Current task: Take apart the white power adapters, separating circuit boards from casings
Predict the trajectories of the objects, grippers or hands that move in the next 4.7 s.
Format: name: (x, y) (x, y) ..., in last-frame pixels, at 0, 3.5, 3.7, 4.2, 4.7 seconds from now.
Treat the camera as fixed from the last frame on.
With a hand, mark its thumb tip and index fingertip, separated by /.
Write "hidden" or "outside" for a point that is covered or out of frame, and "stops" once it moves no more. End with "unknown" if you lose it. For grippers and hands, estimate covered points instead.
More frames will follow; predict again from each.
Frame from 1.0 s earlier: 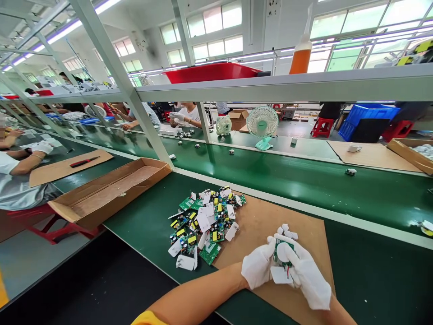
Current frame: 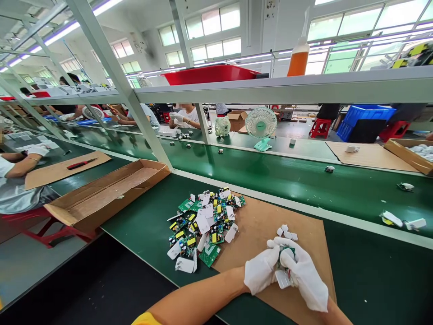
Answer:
green circuit board with white plug plate: (286, 259) (202, 172) stops
green circuit board with yellow transformer and white plug plate: hidden hidden hidden (269, 241) (264, 266)
right hand: (282, 247)/(276, 239) outside (310, 314)/(278, 295) (315, 256)/(309, 237) (297, 234)/(289, 236)

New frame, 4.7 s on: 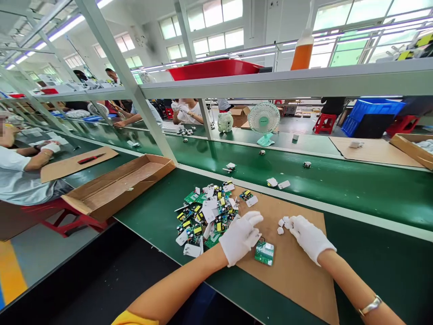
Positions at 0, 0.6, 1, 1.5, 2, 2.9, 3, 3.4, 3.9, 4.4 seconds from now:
green circuit board with yellow transformer and white plug plate: (265, 252) (279, 222) (276, 223) (277, 227) (281, 235) (280, 230) (282, 232) (288, 241) (284, 248) (284, 247)
left hand: (258, 231)/(267, 222) (283, 232)/(279, 207) (279, 225)/(281, 213) (276, 233)/(276, 217) (282, 241)/(284, 224) (281, 234)/(282, 221) (286, 238)/(286, 223) (290, 246)/(292, 225) (296, 267)/(297, 240) (292, 264)/(293, 234)
right hand: (297, 224)/(289, 226) (298, 223)/(294, 217) (303, 228)/(299, 226) (294, 229)/(293, 217) (289, 234)/(290, 226) (293, 231)/(289, 220) (300, 227)/(298, 217) (290, 254)/(287, 240) (283, 239)/(274, 242) (292, 238)/(282, 237)

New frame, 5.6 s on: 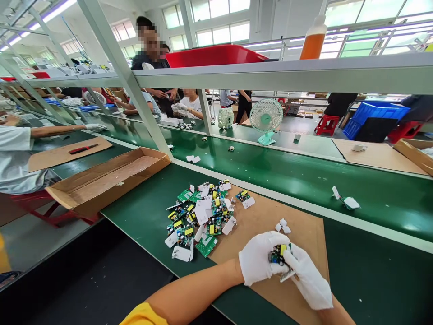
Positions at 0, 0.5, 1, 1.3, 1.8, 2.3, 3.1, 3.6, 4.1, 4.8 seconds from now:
green circuit board with yellow transformer and white plug plate: (280, 255) (282, 256) (282, 252) (279, 244) (270, 233) (276, 237) (280, 238) (280, 246) (282, 247) (280, 241)
left hand: (290, 273)/(292, 245) (290, 276)/(290, 243) (290, 273)/(290, 240) (285, 259)/(283, 231) (282, 248)/(271, 220) (286, 258)/(278, 223) (287, 256)/(282, 225) (289, 260)/(289, 234) (289, 260)/(289, 233) (287, 254)/(286, 224)
right hand: (284, 247)/(279, 243) (291, 243)/(284, 241) (287, 246)/(278, 241) (297, 237)/(286, 228) (288, 238)/(284, 233) (298, 237)/(293, 236) (293, 241)/(290, 226) (287, 249)/(277, 241) (287, 249)/(277, 246) (290, 243)/(287, 227)

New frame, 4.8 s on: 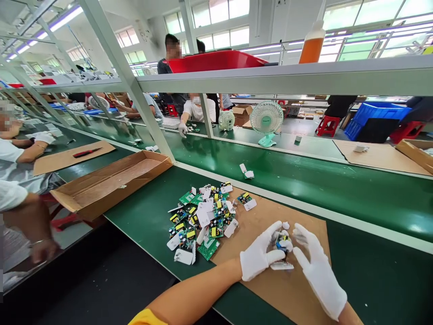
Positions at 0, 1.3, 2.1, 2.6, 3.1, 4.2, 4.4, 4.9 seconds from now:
left hand: (289, 256)/(288, 226) (290, 250)/(297, 244) (289, 256)/(290, 249) (291, 260)/(293, 251) (292, 264)/(291, 249) (290, 253)/(291, 239) (290, 255)/(291, 251) (295, 258)/(290, 236)
right hand: (293, 245)/(290, 229) (288, 247)/(283, 238) (285, 247)/(282, 238) (290, 245)/(283, 242) (282, 249)/(280, 241) (290, 241)/(283, 230) (293, 242)/(284, 235) (297, 240)/(284, 233)

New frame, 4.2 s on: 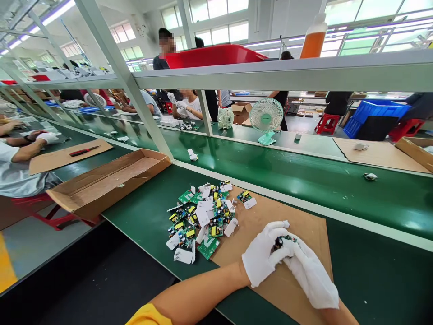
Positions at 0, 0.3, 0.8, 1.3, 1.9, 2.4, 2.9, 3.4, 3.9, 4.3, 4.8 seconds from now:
green circuit board with yellow transformer and white plug plate: (284, 244) (286, 245) (283, 244) (281, 244) (285, 247) (282, 237) (279, 236) (276, 235) (282, 243) (284, 245) (286, 251)
small grey-white pad: hidden hidden hidden hidden hidden hidden (278, 237) (307, 241) (298, 251) (302, 250) hidden
left hand: (291, 252)/(291, 238) (291, 254)/(291, 250) (295, 257)/(290, 235) (288, 244)/(289, 236) (282, 236)/(286, 233) (286, 246)/(281, 228) unknown
right hand: (291, 240)/(283, 229) (293, 241)/(284, 234) (297, 239)/(284, 232) (290, 242)/(279, 233) (294, 238)/(282, 231) (299, 243)/(292, 225) (281, 242)/(275, 236) (296, 239)/(297, 229) (288, 247)/(285, 241) (288, 244)/(293, 235) (285, 248)/(278, 231)

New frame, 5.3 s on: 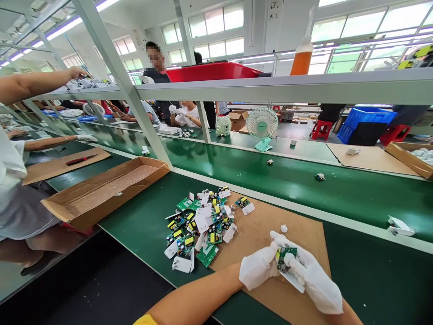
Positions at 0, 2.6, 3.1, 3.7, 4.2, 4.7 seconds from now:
left hand: (280, 245)/(296, 263) (279, 240)/(288, 260) (277, 236)/(290, 248) (276, 235)/(294, 246) (280, 240)/(291, 254) (277, 240)/(288, 256)

